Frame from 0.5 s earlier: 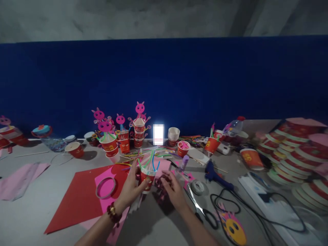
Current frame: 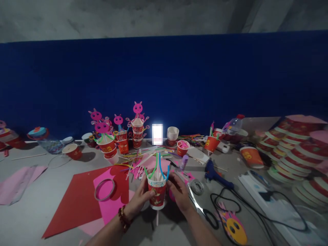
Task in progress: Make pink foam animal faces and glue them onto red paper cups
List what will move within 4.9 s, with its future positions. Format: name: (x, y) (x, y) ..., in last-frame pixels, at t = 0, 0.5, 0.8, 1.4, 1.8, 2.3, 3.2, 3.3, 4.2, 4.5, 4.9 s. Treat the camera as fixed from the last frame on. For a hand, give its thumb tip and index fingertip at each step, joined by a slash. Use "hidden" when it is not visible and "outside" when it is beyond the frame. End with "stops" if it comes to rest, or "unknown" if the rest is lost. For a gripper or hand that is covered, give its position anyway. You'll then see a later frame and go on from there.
red paper cup with green and blue straws: (157, 193) (155, 197) (159, 202) (157, 203) (159, 203) (155, 203) (158, 197) (158, 197) (156, 195) (156, 195) (153, 193)
left hand: (153, 191)/(153, 169) (148, 192)/(153, 174) (147, 186)/(151, 184) (147, 188)/(150, 183) (147, 189)/(153, 179) (147, 184)/(149, 179) (149, 184)/(151, 180) (148, 184)/(150, 181) (147, 190)/(152, 175) (153, 200)/(156, 176) (150, 194)/(152, 173)
right hand: (167, 181)/(165, 176) (165, 184)/(162, 180) (168, 185)/(165, 181) (167, 184)/(165, 182) (167, 182)/(165, 182) (166, 189)/(160, 181) (162, 189)/(159, 174) (162, 189)/(159, 175) (158, 198)/(158, 175) (157, 199)/(158, 175) (164, 190)/(163, 176)

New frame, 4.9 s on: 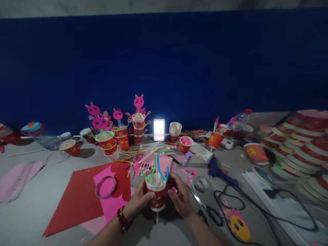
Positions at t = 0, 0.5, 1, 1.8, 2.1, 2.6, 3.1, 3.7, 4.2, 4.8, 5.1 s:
red paper cup with green and blue straws: (157, 193) (141, 183) (135, 199) (140, 197) (141, 195) (144, 193) (146, 186) stops
pink foam animal face: hidden (179, 192) (179, 192) (178, 192) (179, 190) (178, 187) (167, 192) (165, 191) (164, 191) stops
left hand: (154, 194)/(155, 171) (138, 173)/(142, 168) (135, 188)/(135, 178) (139, 188)/(139, 175) (138, 185)/(136, 174) (141, 186)/(133, 170) (163, 194)/(162, 198) (161, 191)/(162, 197) (161, 192)/(164, 196) (160, 194)/(164, 194) (159, 197)/(164, 195)
right hand: (168, 189)/(166, 175) (205, 171)/(202, 170) (185, 196)/(183, 190) (182, 194)/(178, 183) (183, 189)/(180, 179) (182, 188)/(181, 178) (170, 193)/(172, 183) (172, 192)/(173, 188) (170, 192)/(167, 193) (168, 195)/(165, 191) (168, 195)/(164, 194)

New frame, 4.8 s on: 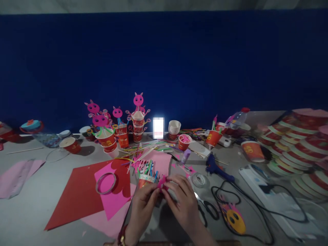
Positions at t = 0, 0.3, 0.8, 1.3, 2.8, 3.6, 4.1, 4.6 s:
red paper cup with green and blue straws: (146, 180) (146, 180) (146, 180) (146, 180) (146, 180) (147, 187) (154, 205) (161, 207)
pink foam animal face: (162, 182) (163, 184) (161, 185) (161, 185) (162, 197) (169, 180) (180, 176) (174, 171)
left hand: (159, 189)/(163, 189) (158, 192)/(163, 190) (156, 193)/(162, 189) (155, 192)/(162, 189) (156, 191)/(158, 200) (147, 188)/(138, 171) (155, 213)/(146, 186) (161, 219)/(151, 187)
right hand: (167, 190)/(164, 186) (166, 190)/(163, 189) (165, 189)/(161, 188) (165, 189)/(160, 188) (180, 187)/(178, 186) (174, 181)/(176, 186) (185, 178)/(188, 182) (180, 173)/(184, 177)

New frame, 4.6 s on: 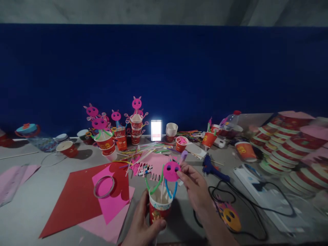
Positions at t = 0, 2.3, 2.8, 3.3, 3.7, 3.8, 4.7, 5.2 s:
red paper cup with green and blue straws: (160, 208) hidden (162, 209) (163, 211) (163, 211) stops
pink foam animal face: (172, 171) (171, 183) (169, 182) (169, 177) (171, 177) stops
right hand: (178, 172)/(182, 176) (178, 182)/(182, 188) (177, 186)/(180, 191) (177, 177)/(179, 181) (174, 177)/(174, 177) (170, 179)/(172, 177) (167, 176)/(168, 176) (168, 170)/(169, 178)

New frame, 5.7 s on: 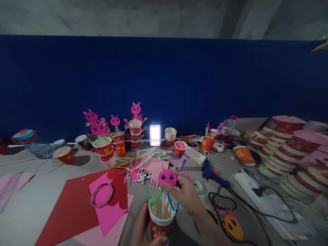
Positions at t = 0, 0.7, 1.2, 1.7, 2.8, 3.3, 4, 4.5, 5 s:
red paper cup with green and blue straws: (162, 218) (161, 215) (162, 217) (162, 224) (141, 231) (122, 210) (122, 200) (107, 203) (114, 202)
pink foam animal face: (167, 179) (164, 176) (167, 178) (168, 182) (143, 176) (131, 170) (133, 165) (121, 168) (127, 168)
left hand: (160, 237)/(150, 200) (164, 228)/(150, 195) (160, 230)/(149, 199) (160, 235)/(152, 202) (141, 222)/(135, 203) (122, 204)/(117, 193) (121, 200)/(119, 187) (105, 205)/(102, 193) unknown
right hand: (161, 185)/(163, 185) (165, 183)/(162, 178) (163, 177)/(163, 176) (166, 177)/(167, 185) (165, 232)/(160, 213) (165, 226)/(161, 221) (162, 204)/(159, 201) (129, 187)/(130, 180) (132, 187)/(133, 176)

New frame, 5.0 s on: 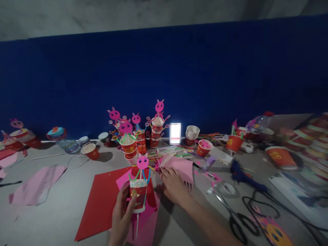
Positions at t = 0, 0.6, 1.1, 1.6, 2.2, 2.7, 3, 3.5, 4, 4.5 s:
red paper cup with green and blue straws: (150, 200) (158, 199) (140, 194) (150, 191) (149, 191) (155, 191) (151, 188) stops
pink foam animal face: (153, 166) (160, 166) (141, 163) (150, 164) (150, 165) (155, 165) stops
light pink sheet with jagged cut edge: (182, 170) (182, 170) (182, 170) (183, 172) (198, 173) (198, 230) (187, 227) (164, 220) (194, 224) (199, 224)
right hand: (159, 185)/(158, 175) (193, 181)/(192, 172) (192, 182)/(188, 177) (191, 180)/(185, 176) (213, 179)/(205, 175) outside (221, 241)/(211, 239) (199, 190)/(193, 177) (193, 193)/(188, 189) (190, 187)/(185, 186)

